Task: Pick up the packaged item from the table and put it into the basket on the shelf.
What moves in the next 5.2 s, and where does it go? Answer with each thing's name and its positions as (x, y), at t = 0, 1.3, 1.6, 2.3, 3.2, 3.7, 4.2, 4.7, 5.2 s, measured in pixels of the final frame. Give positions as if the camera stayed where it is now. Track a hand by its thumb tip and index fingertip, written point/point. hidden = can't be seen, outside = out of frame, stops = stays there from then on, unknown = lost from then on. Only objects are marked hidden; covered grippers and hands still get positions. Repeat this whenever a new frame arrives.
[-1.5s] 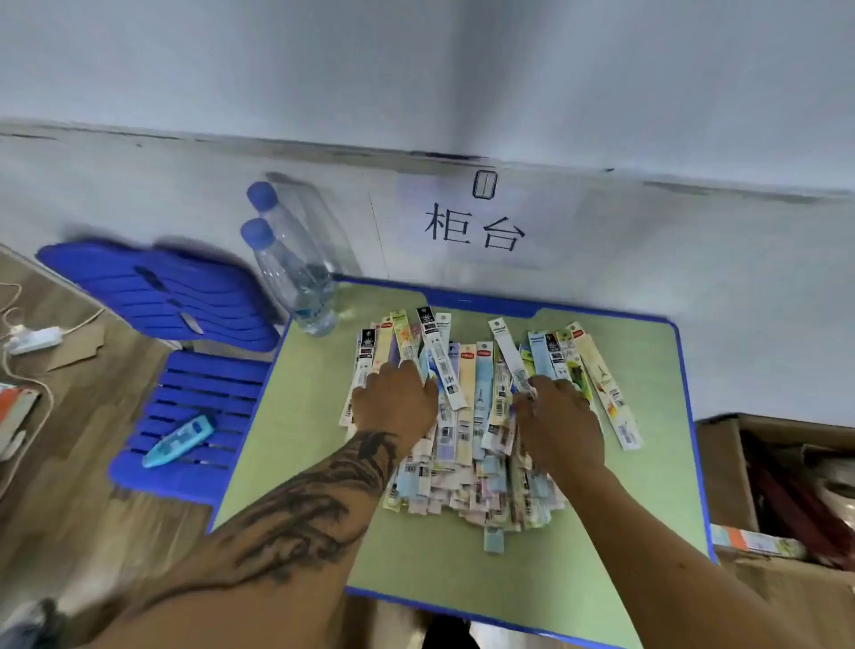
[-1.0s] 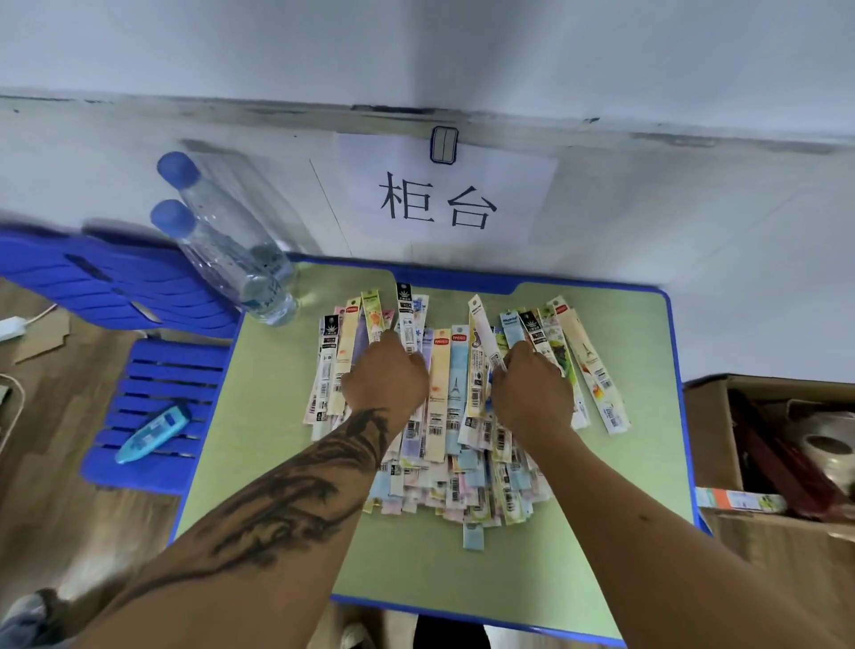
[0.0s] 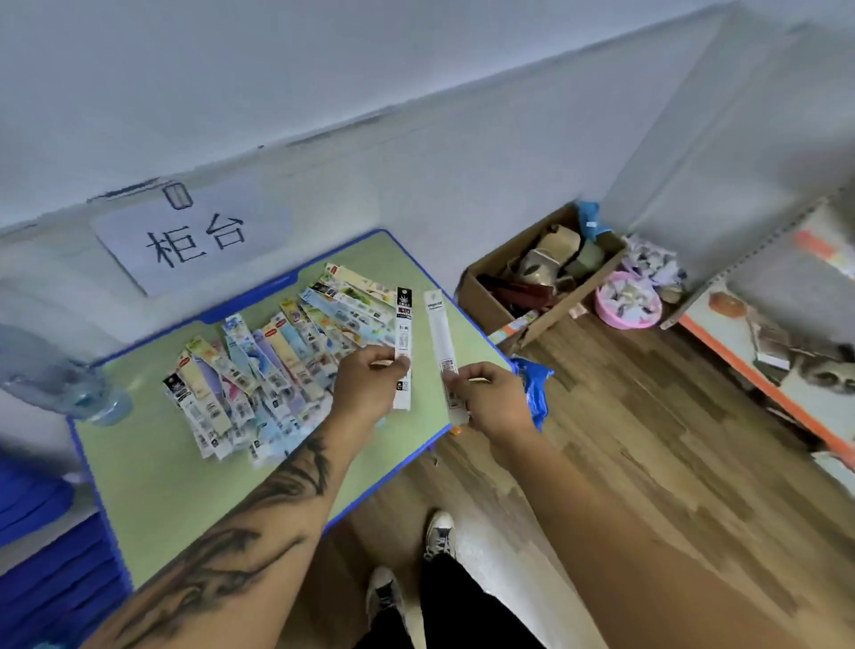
white refill packet with black top: (403, 348) outside outside outside outside outside outside outside outside
white refill packet with barcode: (444, 355) outside outside outside outside outside outside outside outside
left hand: (407, 358)/(404, 359) outside outside outside outside outside outside outside outside
right hand: (444, 371)/(455, 383) outside outside outside outside outside outside outside outside

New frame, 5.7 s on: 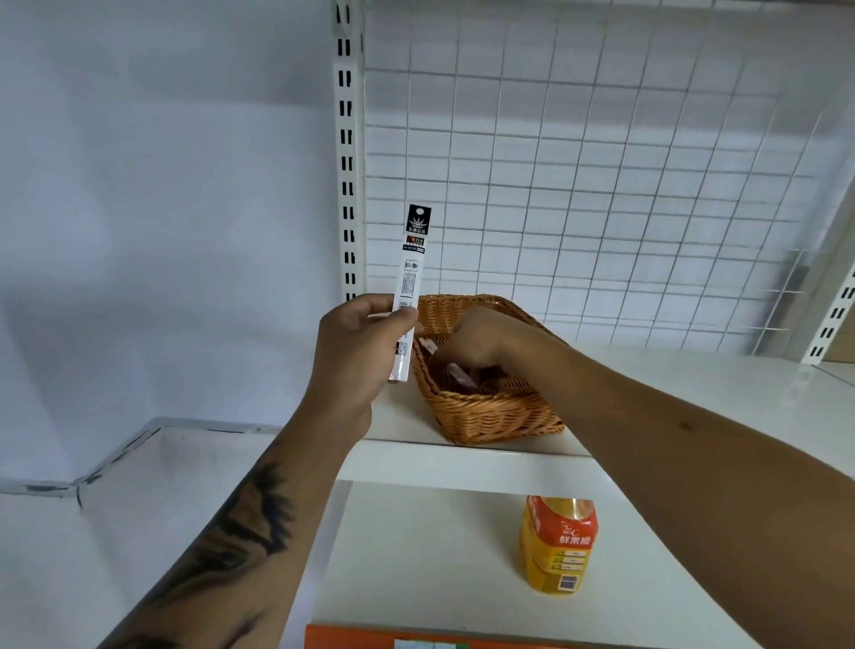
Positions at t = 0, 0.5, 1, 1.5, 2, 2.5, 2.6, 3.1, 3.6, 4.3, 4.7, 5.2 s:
white refill packet with black top: (409, 292) (410, 265) (497, 231) (489, 298) (455, 368) (437, 363) (437, 363) (437, 363) hidden hidden hidden hidden
white refill packet with barcode: (449, 367) (431, 365) (431, 365) (431, 365) (431, 365) (431, 365) (431, 365) (431, 365) hidden hidden hidden hidden
brown wicker basket: (489, 375) (489, 375) (489, 375) (489, 375) (483, 372) (468, 368) (468, 368) (453, 367) (453, 367) hidden hidden hidden
left hand: (409, 306)/(415, 297) (403, 288)/(408, 283) (466, 273)/(479, 270) (514, 393)/(465, 324) (478, 424)/(444, 362) (416, 416)/(408, 376) (416, 413)/(409, 374) (420, 476)/(380, 377) outside unknown
right hand: (434, 361)/(452, 365) (460, 285)/(454, 302) (499, 236)/(500, 249) (487, 294)/(500, 283) (453, 368)/(461, 368) (462, 357)/(460, 358) (465, 354)/(464, 356) (452, 403)/(460, 370) outside unknown

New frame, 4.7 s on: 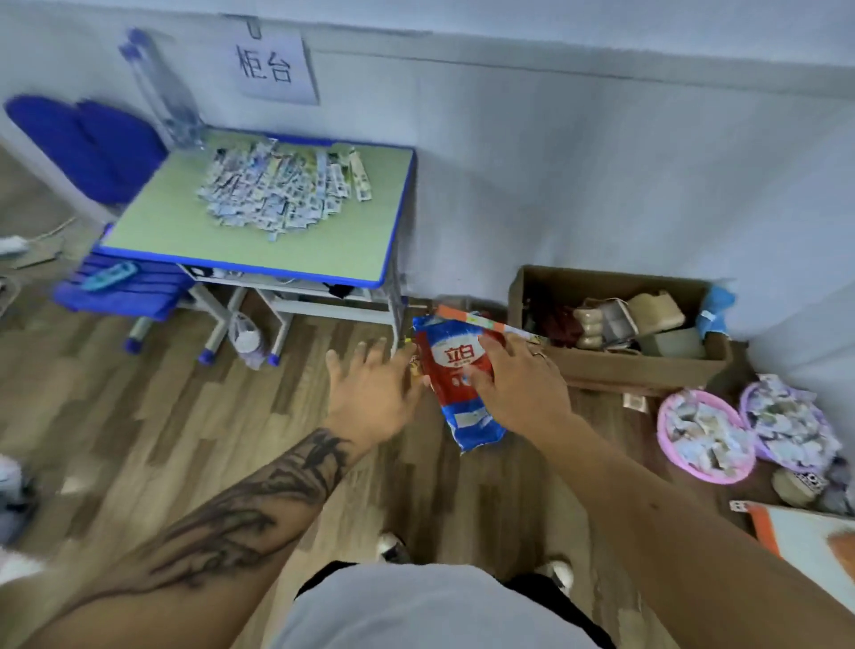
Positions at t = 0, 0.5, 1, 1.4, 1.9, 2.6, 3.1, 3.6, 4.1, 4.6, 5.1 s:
blue cartoon refill packet: hidden hidden (271, 156) (271, 156) (267, 148) (267, 146) (280, 138) (354, 256) (426, 407) (576, 490) (738, 503)
light blue refill packet: hidden (327, 166) (327, 166) (327, 166) (322, 153) (319, 155) (328, 169) (382, 269) (438, 453) (580, 533) (784, 547)
left hand: (427, 375)/(412, 341) (290, 313)/(279, 295) (268, 216)/(257, 211) (274, 180)/(267, 186) (264, 156)/(259, 164) (266, 158)/(259, 160) (280, 158)/(270, 158) (345, 268)/(332, 269) (406, 416)/(397, 417) (554, 492)/(545, 492) (718, 502)/(696, 499)
right hand: (470, 368)/(485, 340) (312, 304)/(331, 282) (291, 213)/(303, 205) (312, 182)/(324, 187) (320, 160)/(333, 166) (319, 175)/(318, 169) (322, 178)/(321, 185) (372, 282)/(360, 288) (413, 451)/(404, 461) (550, 525)/(544, 534) (745, 537)/(739, 541)

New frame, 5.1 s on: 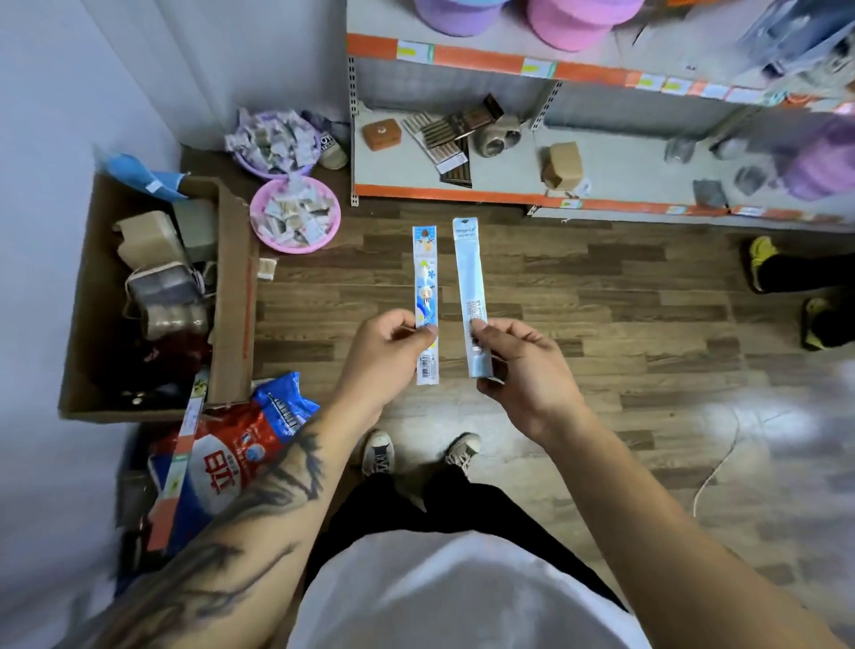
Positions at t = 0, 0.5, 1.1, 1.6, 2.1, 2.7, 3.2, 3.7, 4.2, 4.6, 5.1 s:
blue cartoon refill packet: (426, 305) (498, 139) outside outside outside outside outside outside outside outside outside
light blue refill packet: (473, 297) (538, 148) outside outside outside outside outside outside outside stops
left hand: (431, 325)/(428, 339) (484, 181)/(487, 188) outside outside outside outside outside outside outside outside outside
right hand: (469, 324)/(477, 334) (526, 183)/(533, 185) outside outside outside outside outside outside outside outside outside

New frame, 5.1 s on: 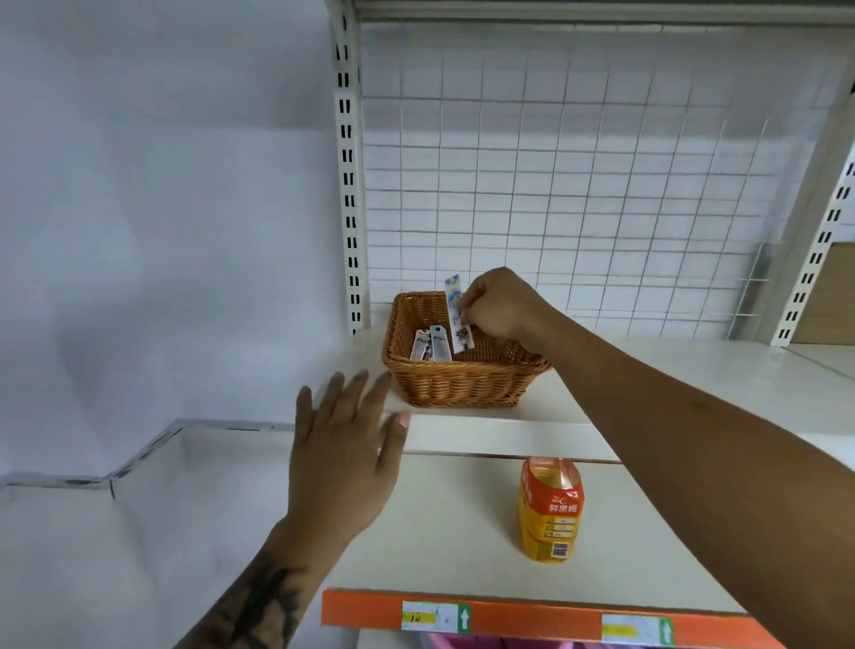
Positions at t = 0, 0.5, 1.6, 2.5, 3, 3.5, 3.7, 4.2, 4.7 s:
blue cartoon refill packet: (458, 314) (445, 347) hidden hidden hidden hidden hidden hidden hidden
left hand: (401, 413)/(387, 388) (404, 423)/(391, 410) outside unknown
right hand: (470, 314)/(467, 319) (457, 359)/(468, 356) outside unknown

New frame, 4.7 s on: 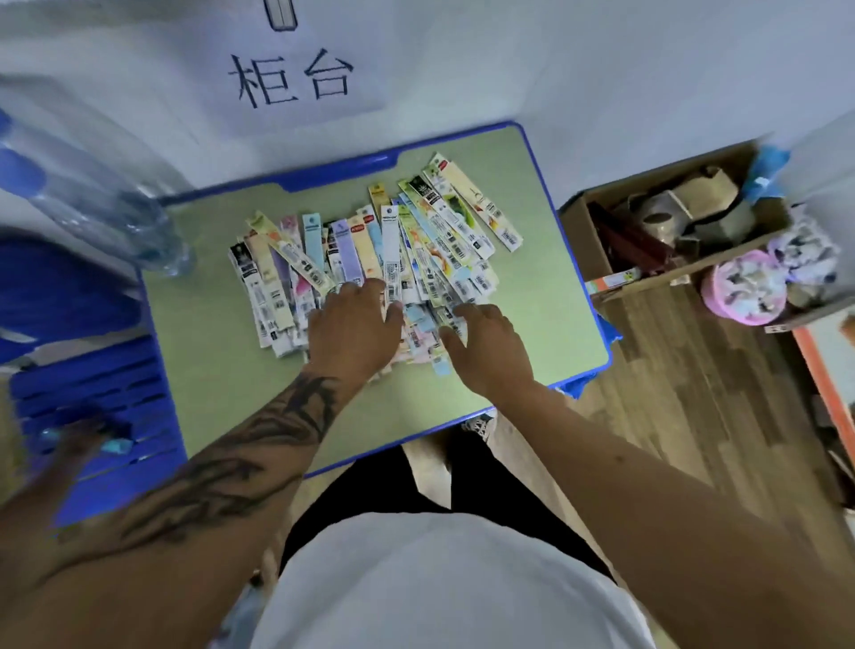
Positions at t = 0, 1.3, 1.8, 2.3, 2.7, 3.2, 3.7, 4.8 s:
plain white refill packet: (390, 250) (441, 297) (645, 434) (838, 603) outside outside outside outside
green refill packet with orange footprint: (430, 268) (478, 295) (696, 476) outside outside outside outside outside
left hand: (397, 300)/(378, 286) (439, 300)/(438, 300) (643, 444)/(647, 442) (850, 626)/(843, 613) outside outside outside outside
right hand: (445, 328)/(456, 311) (467, 332)/(475, 336) (668, 495)/(683, 520) outside outside outside outside outside

